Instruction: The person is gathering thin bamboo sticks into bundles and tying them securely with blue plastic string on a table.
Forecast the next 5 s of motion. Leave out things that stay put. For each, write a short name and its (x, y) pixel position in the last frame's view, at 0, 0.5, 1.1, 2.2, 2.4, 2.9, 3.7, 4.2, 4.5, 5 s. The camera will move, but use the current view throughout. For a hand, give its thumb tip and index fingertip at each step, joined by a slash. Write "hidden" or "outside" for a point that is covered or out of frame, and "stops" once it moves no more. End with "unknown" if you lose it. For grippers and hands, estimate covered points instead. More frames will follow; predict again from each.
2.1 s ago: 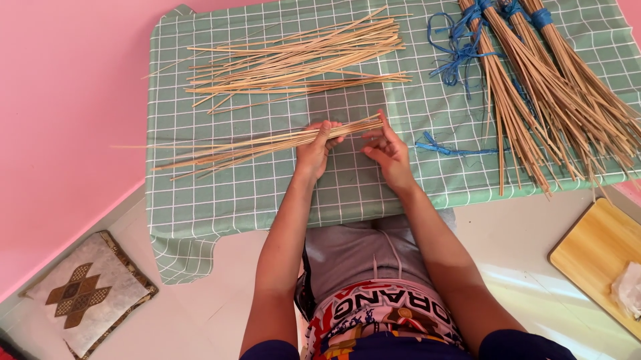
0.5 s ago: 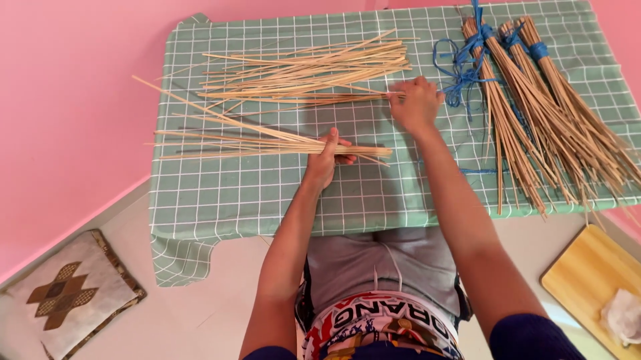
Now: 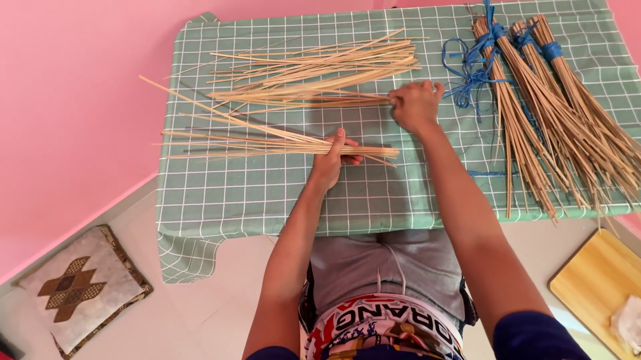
left hand: (338, 129)/(355, 143) (340, 132)/(351, 124) (332, 129)/(347, 130) (339, 130)/(343, 133) (339, 129)/(343, 133) (338, 129)/(340, 135) (335, 129)/(340, 143) (332, 126)/(339, 142) (334, 129)/(341, 144) (333, 128)/(344, 139)
right hand: (395, 101)/(392, 100) (425, 112)/(420, 103) (383, 131)/(411, 105) (379, 158)/(421, 128) (378, 159)/(409, 129) (379, 157)/(396, 130) (385, 150)/(386, 142) (405, 124)/(407, 112) (408, 114)/(407, 104) (419, 114)/(415, 117)

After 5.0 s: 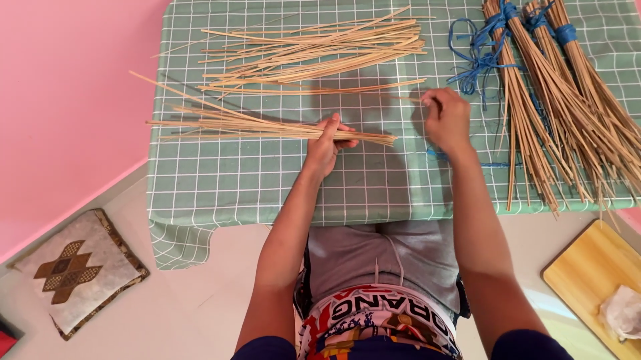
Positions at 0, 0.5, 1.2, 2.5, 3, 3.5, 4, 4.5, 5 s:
left hand: (334, 114)/(344, 126) (349, 123)/(351, 113) (330, 114)/(334, 125) (330, 113)/(337, 116) (332, 119)/(339, 120) (330, 117)/(338, 124) (331, 119)/(341, 126) (324, 118)/(334, 124) (324, 116)/(335, 125)
right hand: (423, 100)/(419, 103) (389, 126)/(384, 128) (395, 132)/(393, 119) (420, 101)/(413, 103) (394, 126)/(389, 116) (397, 147)/(438, 111) (384, 155)/(404, 131) (379, 150)/(390, 121) (364, 79)/(359, 66)

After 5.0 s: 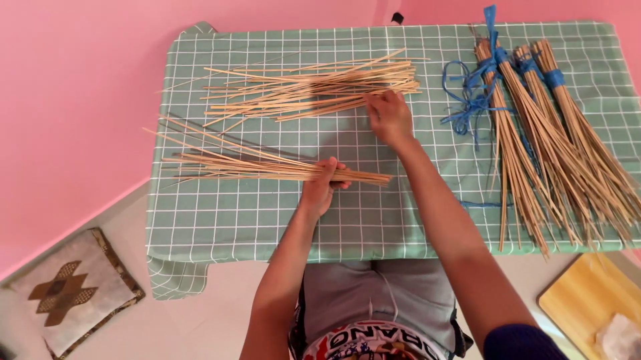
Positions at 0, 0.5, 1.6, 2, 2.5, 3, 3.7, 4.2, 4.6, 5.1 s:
left hand: (323, 156)/(334, 163) (329, 159)/(340, 166) (325, 159)/(333, 159) (328, 161)/(336, 162) (333, 162)/(342, 165) (332, 162)/(341, 164) (335, 164)/(342, 168) (336, 163)/(342, 169) stops
right hand: (361, 121)/(356, 108) (360, 104)/(361, 104) (408, 179)/(442, 162) (415, 178)/(426, 161) (392, 183)/(393, 169) (402, 182)/(401, 169) (392, 186)/(390, 174) (391, 184)/(387, 176) (393, 183)/(390, 174) (406, 121)/(401, 116)

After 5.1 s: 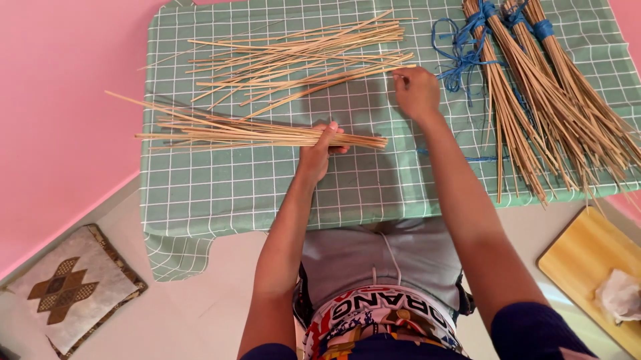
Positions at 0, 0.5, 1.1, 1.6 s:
curved bamboo stick: (322, 86) (324, 86) (301, 94) (306, 56)
right hand: (397, 78)/(392, 73) (391, 82)/(388, 65) (387, 95)/(387, 89) (411, 90)/(405, 90)

